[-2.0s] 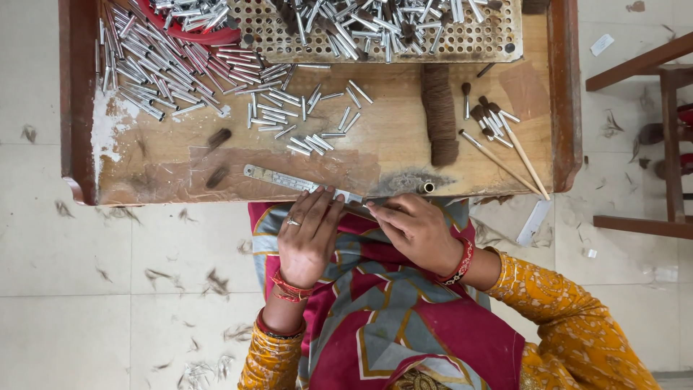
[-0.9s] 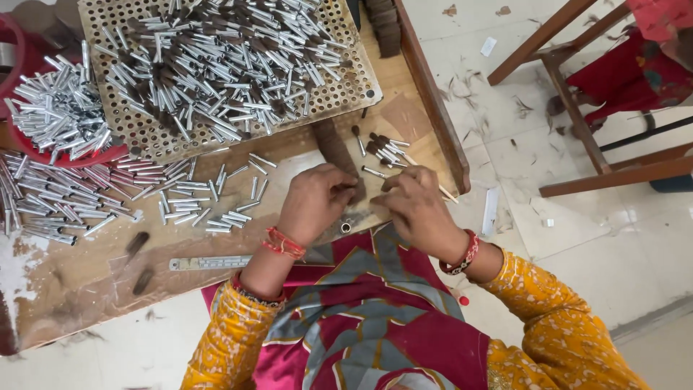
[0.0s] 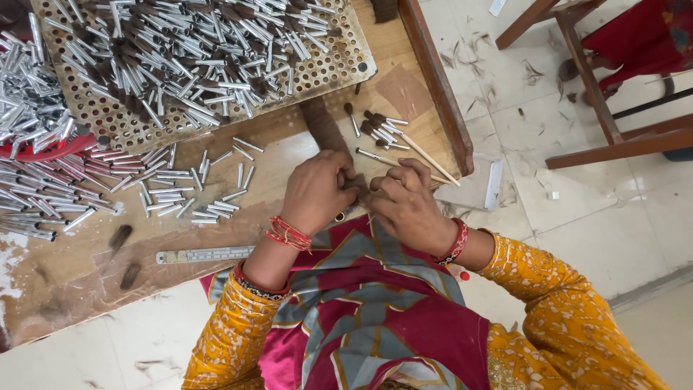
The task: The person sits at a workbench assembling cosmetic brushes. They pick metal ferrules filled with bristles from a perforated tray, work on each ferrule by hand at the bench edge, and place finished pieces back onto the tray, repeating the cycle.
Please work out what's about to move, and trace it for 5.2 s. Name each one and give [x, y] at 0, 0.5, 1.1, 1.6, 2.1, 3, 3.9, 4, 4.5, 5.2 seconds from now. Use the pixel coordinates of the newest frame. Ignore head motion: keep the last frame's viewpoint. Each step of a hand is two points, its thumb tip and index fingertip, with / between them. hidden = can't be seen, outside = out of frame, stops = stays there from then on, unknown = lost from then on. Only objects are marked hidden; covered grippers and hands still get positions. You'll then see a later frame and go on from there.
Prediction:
small tuft of brown bristles: hidden [361, 190] [358, 205] [365, 215] [360, 247] [350, 217] [346, 218] [346, 218] [348, 224] [352, 219]
left hand: [353, 193]/[347, 176] [353, 192]/[345, 176] [344, 181]/[338, 166] [322, 229]/[311, 223] [355, 247]/[353, 246] [342, 227]/[332, 210] [344, 229]/[330, 200] [343, 230]/[326, 198] [344, 234]/[322, 192] [259, 176]/[259, 171]
right hand: [371, 208]/[364, 199] [372, 208]/[363, 198] [373, 212]/[371, 205] [380, 228]/[367, 213] [374, 257]/[365, 246] [372, 219]/[365, 213] [361, 238]/[348, 210] [361, 239]/[346, 213] [359, 242]/[347, 213] [357, 228]/[351, 213]

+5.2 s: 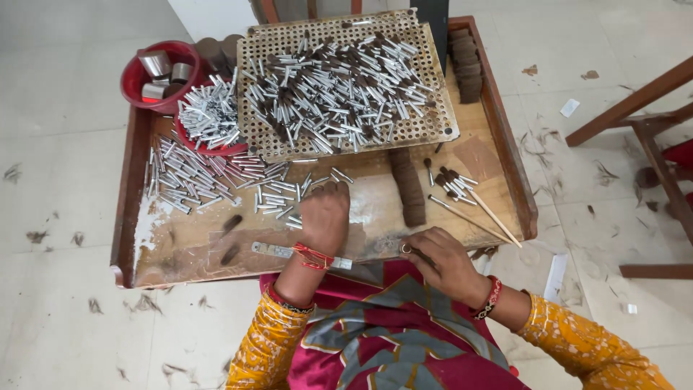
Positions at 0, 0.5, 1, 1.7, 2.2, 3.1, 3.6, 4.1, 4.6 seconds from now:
small tuft of brown bristles: [406, 247] [407, 248] [403, 244] [402, 251] [403, 249] [400, 246] [396, 250] [403, 266] [400, 274]
left hand: [335, 201]/[337, 196] [340, 213]/[337, 210] [376, 242]/[370, 233] [404, 261]/[393, 244] [405, 257]/[394, 242] [396, 255]/[391, 244] [394, 259]/[389, 251] [394, 270]/[405, 273] [398, 280]/[404, 282]
right hand: [409, 256]/[406, 241] [406, 260]/[404, 243] [407, 257]/[405, 240] [407, 262]/[401, 243] [408, 260]/[402, 243] [407, 261]/[400, 235] [399, 255]/[397, 246] [414, 266]/[409, 262] [414, 278]/[409, 271]

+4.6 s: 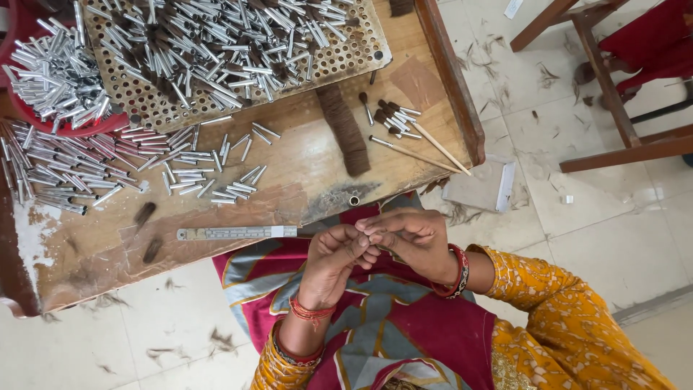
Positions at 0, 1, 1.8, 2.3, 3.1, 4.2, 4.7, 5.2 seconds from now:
small tuft of brown bristles: [364, 234] [363, 250] [365, 245] [366, 242] hidden hidden hidden hidden
left hand: [362, 240]/[370, 240] [360, 253]/[366, 249] [328, 219]/[327, 203] [352, 237]/[353, 233] [351, 234]/[349, 230] [350, 240]/[349, 235] [351, 242]/[348, 236] [348, 241]/[343, 236]
right hand: [378, 236]/[372, 230] [382, 256]/[372, 247] [389, 239]/[378, 232] [388, 245]/[378, 238] [375, 246]/[369, 231] [383, 251]/[371, 232] [377, 257]/[371, 228] [370, 270]/[367, 225]

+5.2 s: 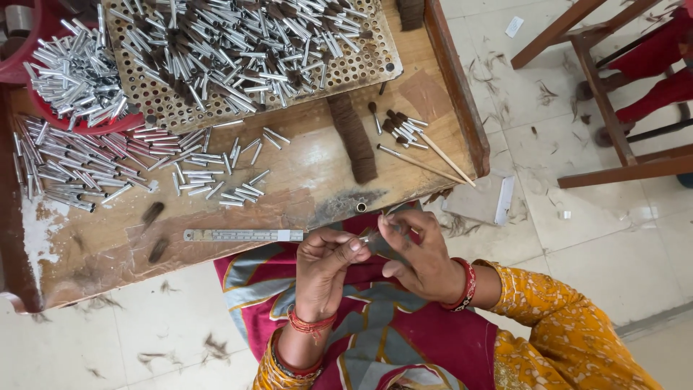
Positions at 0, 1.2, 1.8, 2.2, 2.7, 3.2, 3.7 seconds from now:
metal-tipped wooden stick: [421, 165] [396, 222] [392, 224] [424, 172] [418, 163] stops
silver metal ferrule: [363, 241] [324, 209] [340, 209] [342, 209] [361, 224] [365, 232] [365, 233]
left hand: [352, 243]/[347, 239] [322, 211]/[320, 205] [343, 215]/[338, 207] [344, 217]/[340, 207] [367, 232]/[361, 225] [369, 239]/[366, 230] [370, 242]/[365, 235]
right hand: [374, 272]/[372, 228] [403, 226]/[381, 214] [396, 228]/[375, 215] [416, 177]/[410, 166] [371, 226]/[369, 220] [399, 199]/[400, 197] [375, 234]/[374, 227]

